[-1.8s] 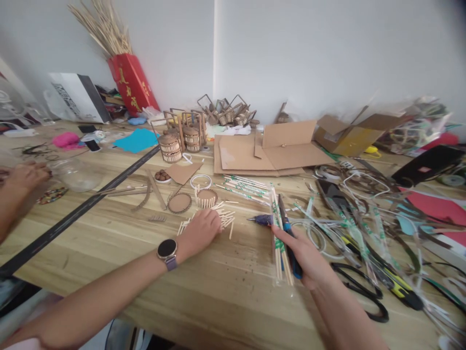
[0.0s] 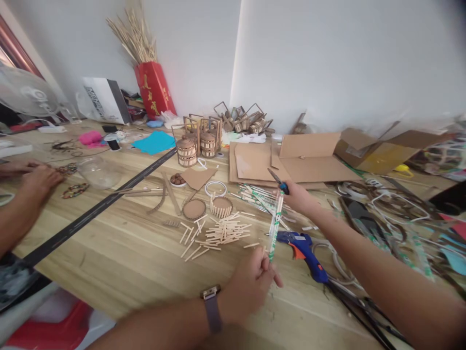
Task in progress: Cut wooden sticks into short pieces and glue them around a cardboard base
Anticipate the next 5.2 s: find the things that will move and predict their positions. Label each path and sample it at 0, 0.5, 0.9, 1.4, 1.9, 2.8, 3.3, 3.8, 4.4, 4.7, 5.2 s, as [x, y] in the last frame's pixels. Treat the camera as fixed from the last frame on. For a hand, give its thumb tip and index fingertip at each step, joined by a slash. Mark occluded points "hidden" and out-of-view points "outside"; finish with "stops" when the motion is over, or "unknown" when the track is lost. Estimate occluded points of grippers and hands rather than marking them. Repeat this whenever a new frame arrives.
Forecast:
blue-handled pliers: [282, 186] [374, 243] [420, 262] [391, 260] [345, 271] [338, 265] [371, 269] [319, 280] [287, 295] [318, 310] [459, 290]
green-printed chopstick packet: [275, 226] [269, 227] [265, 230] [264, 229] [261, 227] [286, 228] [326, 275] [307, 264] [272, 279] [294, 293] [418, 263]
wooden chopstick: hidden hidden hidden hidden hidden hidden hidden hidden [269, 265] [275, 260] [279, 269]
left hand: [272, 265]/[264, 269] [267, 262]/[260, 271] [266, 260]/[256, 269] [266, 258]/[254, 266] [263, 257]/[254, 265] [273, 265]/[266, 275] [289, 304]/[278, 300] [285, 294]/[279, 295] [262, 237]/[263, 254] [252, 226]/[251, 239] [241, 216]/[241, 226]
right hand: [275, 192]/[278, 192] [360, 244]/[355, 239] [401, 264]/[395, 262] [371, 260]/[364, 256] [331, 270]/[327, 273] [320, 259]/[314, 253] [346, 250]/[339, 258] [303, 271]/[291, 272] [269, 293]/[285, 310] [305, 306]/[297, 311] [438, 290]/[441, 303]

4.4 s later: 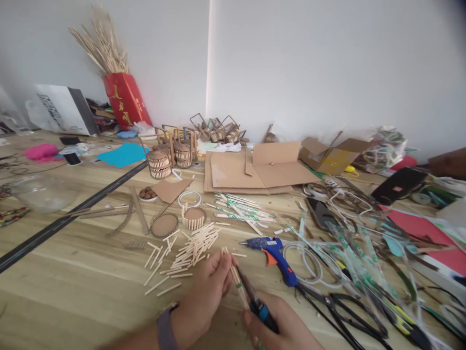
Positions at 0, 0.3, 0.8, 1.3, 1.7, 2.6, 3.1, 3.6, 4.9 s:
blue-handled pliers: [258, 307] [287, 318] [393, 273] [248, 304] [264, 288] [293, 272] [277, 271] [272, 275] [279, 280]
green-printed chopstick packet: [242, 293] [265, 304] [364, 252] hidden hidden hidden hidden hidden hidden
wooden chopstick: [237, 277] [238, 270] [242, 276] [232, 274] [239, 254] [277, 237] [274, 249] [266, 260] [270, 247]
wooden chopstick: [234, 279] [240, 273] [245, 284] [226, 287] [231, 252] [234, 289] stops
short wooden stick: [239, 255] [239, 255] [239, 255] [239, 255] [239, 255] [248, 280] [254, 297] hidden [253, 289]
left hand: [229, 248]/[235, 266] [220, 237]/[222, 251] [210, 228]/[212, 238] [222, 244]/[228, 257] [223, 240]/[231, 251] [235, 271]/[236, 282] [260, 296]/[261, 327] [254, 286]/[254, 311] [262, 289]/[259, 322]
right hand: [240, 309]/[256, 326] [274, 316]/[268, 323] [380, 275]/[383, 287] [249, 312]/[247, 315] [257, 286]/[259, 294] [274, 266]/[278, 273] [260, 257]/[264, 266] [253, 262]/[257, 270] [255, 271]/[258, 264]

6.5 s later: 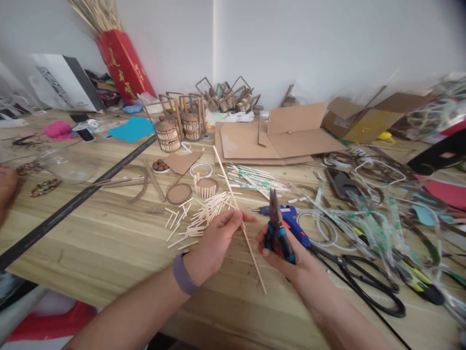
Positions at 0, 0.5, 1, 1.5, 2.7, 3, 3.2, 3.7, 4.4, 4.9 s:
blue-handled pliers: [277, 230] [271, 237] [297, 256] [279, 256] [275, 252] [276, 253] [275, 253] [277, 253] [276, 252] [308, 241]
wooden chopstick: [227, 183] [250, 207] [253, 203] [270, 218] [275, 217] [277, 217] [280, 217] [281, 216] [283, 215] [276, 210]
left hand: [244, 212]/[250, 222] [266, 232]/[263, 239] [258, 226]/[257, 237] [275, 244]/[270, 263] [272, 246]/[268, 272] [266, 247]/[261, 272] [264, 248]/[263, 261] [266, 244]/[269, 266] [264, 242]/[263, 260] [256, 236]/[252, 256]
right hand: [260, 249]/[259, 239] [252, 250]/[259, 230] [298, 271]/[287, 263] [283, 272]/[272, 269] [278, 272]/[270, 271] [276, 269]/[266, 266] [274, 269]/[262, 262] [286, 278]/[262, 255] [274, 270]/[260, 256] [285, 242]/[288, 243]

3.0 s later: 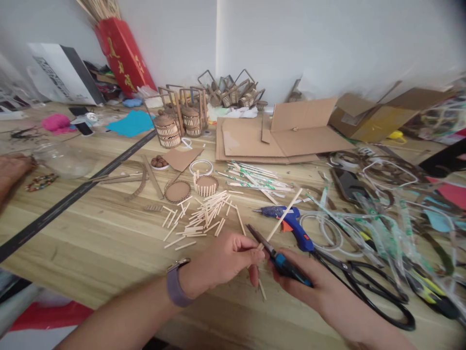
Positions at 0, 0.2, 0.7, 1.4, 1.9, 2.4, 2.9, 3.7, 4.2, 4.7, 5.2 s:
blue-handled pliers: [277, 258] [277, 257] [279, 258] [277, 256] [313, 246] [282, 252] [286, 248] [276, 268] [278, 275] [275, 268] [283, 260]
wooden chopstick: [280, 220] [283, 219] [285, 219] [286, 217] [279, 211] [303, 244] [310, 242] [295, 249] [274, 227] [267, 224] [255, 208]
left hand: [268, 251]/[261, 277] [265, 252]/[263, 265] [268, 248]/[270, 271] [266, 246]/[263, 265] [256, 239]/[252, 259] [255, 256]/[256, 261] [250, 242]/[246, 250] [261, 258]/[266, 270] [262, 248]/[259, 262] [267, 262]/[268, 262] [262, 234]/[262, 244]
right hand: [277, 275]/[266, 271] [275, 274]/[263, 265] [288, 285]/[263, 259] [275, 275]/[261, 259] [288, 246]/[290, 247] [278, 253]/[274, 251] [279, 250]/[276, 248] [277, 272]/[267, 260] [273, 275]/[268, 263] [268, 266]/[268, 256] [272, 261]/[268, 252]

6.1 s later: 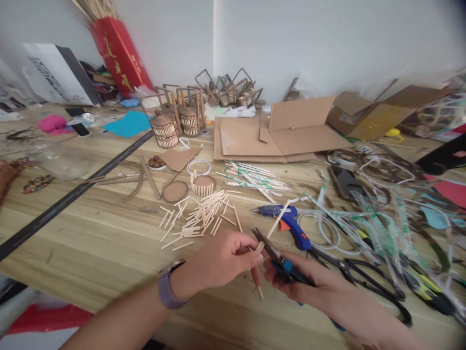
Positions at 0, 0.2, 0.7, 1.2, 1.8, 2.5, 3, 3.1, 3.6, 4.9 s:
blue-handled pliers: [282, 265] [281, 266] [282, 268] [282, 268] [282, 266] [283, 269] [301, 255] [303, 263] [282, 256] [268, 271]
wooden chopstick: [274, 227] [279, 231] [282, 236] [283, 235] [283, 234] [287, 236] [257, 209] [278, 231] [267, 256] hidden
short wooden stick: [258, 248] [262, 253] [264, 256] [264, 256] [264, 254] [265, 257] hidden hidden hidden hidden
left hand: [264, 258]/[266, 274] [269, 264]/[270, 279] [273, 269]/[273, 284] [272, 266]/[267, 292] [268, 261]/[265, 285] [267, 261]/[267, 282] [251, 231]/[253, 245] [256, 246]/[257, 257] [244, 262]/[248, 267] [259, 268]/[269, 275]
right hand: [283, 285]/[264, 271] [283, 289]/[262, 276] [287, 293]/[262, 273] [278, 279]/[269, 281] [274, 277]/[269, 278] [274, 276]/[269, 280] [285, 255]/[278, 250] [289, 256]/[279, 243] [272, 255]/[276, 263] [273, 279]/[261, 255]

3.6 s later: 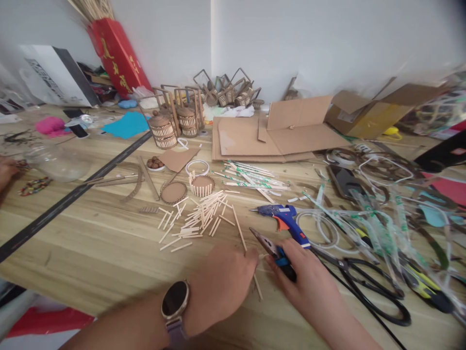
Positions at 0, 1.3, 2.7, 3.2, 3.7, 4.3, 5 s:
blue-handled pliers: [280, 256] [267, 271] [285, 255] [286, 264] [282, 267] stops
wooden chopstick: [266, 256] hidden [248, 220] [263, 230] [272, 243] stops
short wooden stick: hidden hidden [243, 232] [254, 242] [260, 255] stops
left hand: [243, 262]/[247, 267] [257, 269]/[268, 275] [254, 233]/[253, 245] [263, 250]/[264, 260] [271, 265]/[271, 278] [270, 265]/[271, 281] [265, 260]/[265, 277]
right hand: [270, 255]/[275, 263] [272, 279]/[259, 255] [271, 262]/[266, 254] [278, 274]/[266, 268] [274, 280]/[259, 270] [272, 277]/[268, 281] [271, 273]/[266, 275]

